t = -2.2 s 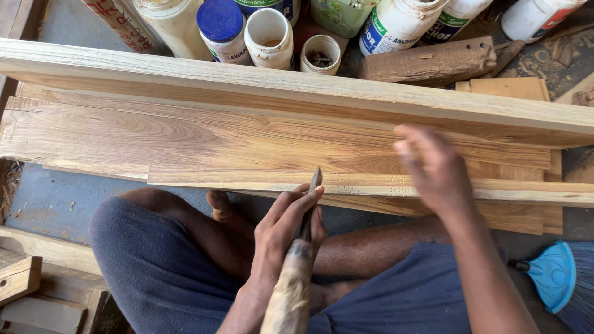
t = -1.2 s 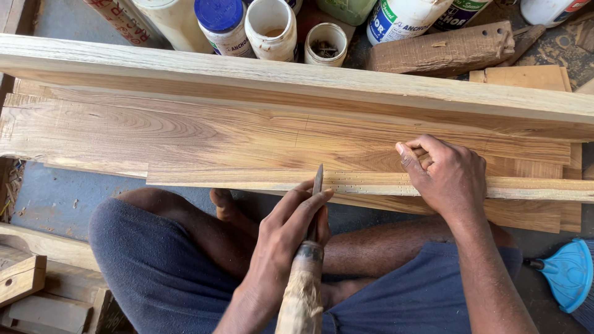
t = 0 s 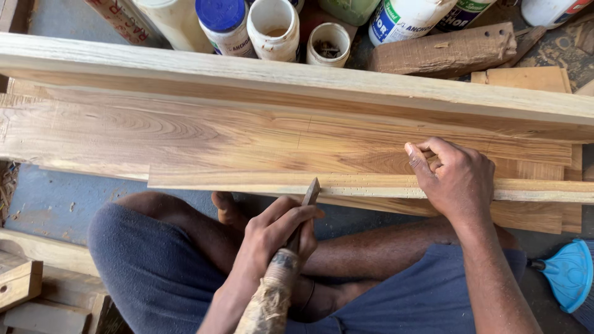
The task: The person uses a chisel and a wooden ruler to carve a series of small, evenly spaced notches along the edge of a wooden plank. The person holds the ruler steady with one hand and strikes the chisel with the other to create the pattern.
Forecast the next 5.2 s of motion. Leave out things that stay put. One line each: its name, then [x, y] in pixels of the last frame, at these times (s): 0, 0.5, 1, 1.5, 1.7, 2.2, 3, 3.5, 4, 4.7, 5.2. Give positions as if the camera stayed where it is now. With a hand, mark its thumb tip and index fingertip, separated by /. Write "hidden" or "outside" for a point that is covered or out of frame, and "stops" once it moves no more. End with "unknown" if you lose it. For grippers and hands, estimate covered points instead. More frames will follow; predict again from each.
wooden-handled chisel: [284, 263] [287, 263] [304, 252] [286, 264] [290, 259] [300, 271] [300, 260] [305, 269] [293, 272] hidden hidden
left hand: [311, 229]/[321, 206] [308, 220]/[319, 201] [318, 228]/[330, 203] [309, 220]/[319, 204] [311, 232]/[320, 206] [324, 238]/[332, 217] [324, 227]/[334, 210] [321, 242]/[333, 214] [316, 270]/[326, 224] [328, 280]/[329, 271] [333, 279]/[334, 272]

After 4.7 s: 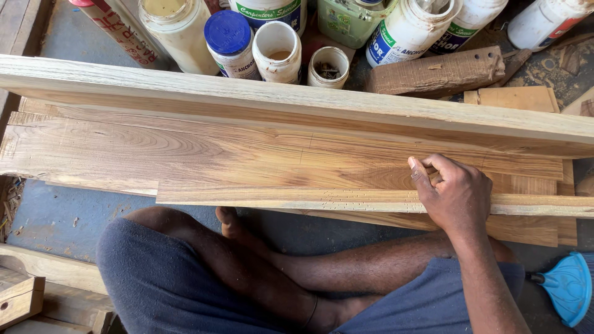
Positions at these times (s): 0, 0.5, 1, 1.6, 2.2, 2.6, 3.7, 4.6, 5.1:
wooden-handled chisel: hidden hidden [314, 305] [315, 294] [290, 300] [284, 285] [256, 270] [267, 271] [266, 272]
left hand: [331, 294]/[332, 285] [336, 293]/[336, 286] [331, 294]/[331, 286] [318, 305]/[314, 292] [324, 276]/[305, 234] [299, 239]/[297, 227] [285, 217]/[287, 199] [290, 218]/[294, 201] [291, 214]/[295, 195]
right hand: [410, 166]/[422, 170] [414, 165]/[425, 175] [417, 162]/[428, 171] [424, 156]/[427, 169] [417, 163]/[428, 171] stops

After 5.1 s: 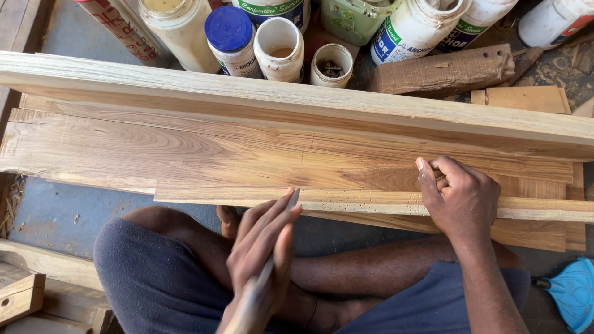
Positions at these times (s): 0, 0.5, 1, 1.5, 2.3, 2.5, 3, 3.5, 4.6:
wooden-handled chisel: [264, 276] [261, 273] [255, 274] [267, 274] [264, 265] [264, 257] [273, 259] [278, 258] [284, 269]
left hand: [289, 217]/[293, 197] [290, 224]/[295, 206] [285, 225]/[289, 202] [294, 225]/[296, 202] [295, 210]/[298, 191] [294, 203]/[298, 186] [300, 206]/[306, 187] [303, 208]/[305, 190] [306, 221]/[310, 203]

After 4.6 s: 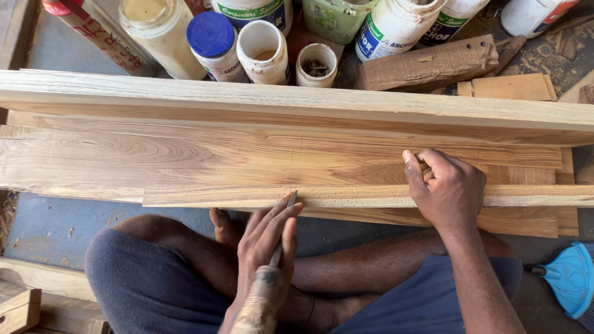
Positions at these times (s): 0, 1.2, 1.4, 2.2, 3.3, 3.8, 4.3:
wooden-handled chisel: [272, 268] [262, 253] [265, 261] [263, 274] [269, 273] [271, 261] [378, 287]
left hand: [292, 221]/[295, 202] [291, 197]/[295, 184] [291, 207]/[297, 190] [289, 224]/[292, 203] [289, 228]/[294, 207] [296, 213]/[301, 197] [365, 278]/[370, 239]
right hand: [404, 157]/[416, 168] [404, 157]/[417, 170] [404, 157]/[416, 170] [405, 156]/[417, 170] [406, 157]/[419, 169] [405, 156]/[418, 170] [392, 265]/[417, 234]

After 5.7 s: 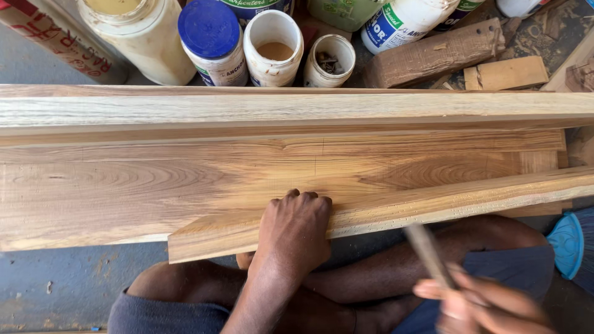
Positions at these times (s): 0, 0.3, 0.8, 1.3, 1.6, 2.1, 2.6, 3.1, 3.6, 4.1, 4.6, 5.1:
wooden-handled chisel: [441, 274] [429, 282] [432, 278] [413, 284] [415, 288] [420, 281] [418, 284] [466, 276] [422, 288] [438, 290] [457, 297] [441, 300]
right hand: [442, 268]/[451, 259] [427, 265]/[414, 254] [440, 280]/[411, 248] [394, 262]/[389, 244] [391, 271]/[399, 253] [397, 258]/[403, 244] [411, 285]/[406, 254] [449, 271]/[454, 247] [394, 265]/[403, 244] [421, 277]/[424, 252] [456, 296]/[447, 279] [412, 278]/[420, 252]

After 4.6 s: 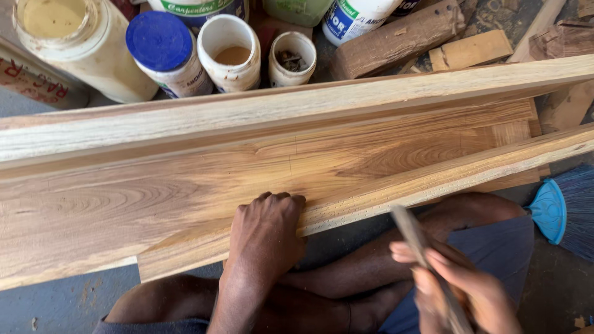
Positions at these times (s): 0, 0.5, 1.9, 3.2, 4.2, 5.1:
wooden-handled chisel: [434, 276] [419, 280] [444, 271] [421, 274] [444, 272] [458, 278]
left hand: [286, 232]/[291, 220] [286, 232]/[291, 219] [289, 232]/[294, 217] [293, 232]/[295, 214] [299, 234]/[313, 184] [300, 234]/[313, 185]
right hand: [434, 274]/[423, 259] [391, 262]/[395, 237] [426, 225]/[397, 225] [390, 247]/[396, 231] [415, 242]/[420, 214] [456, 248]/[419, 242]

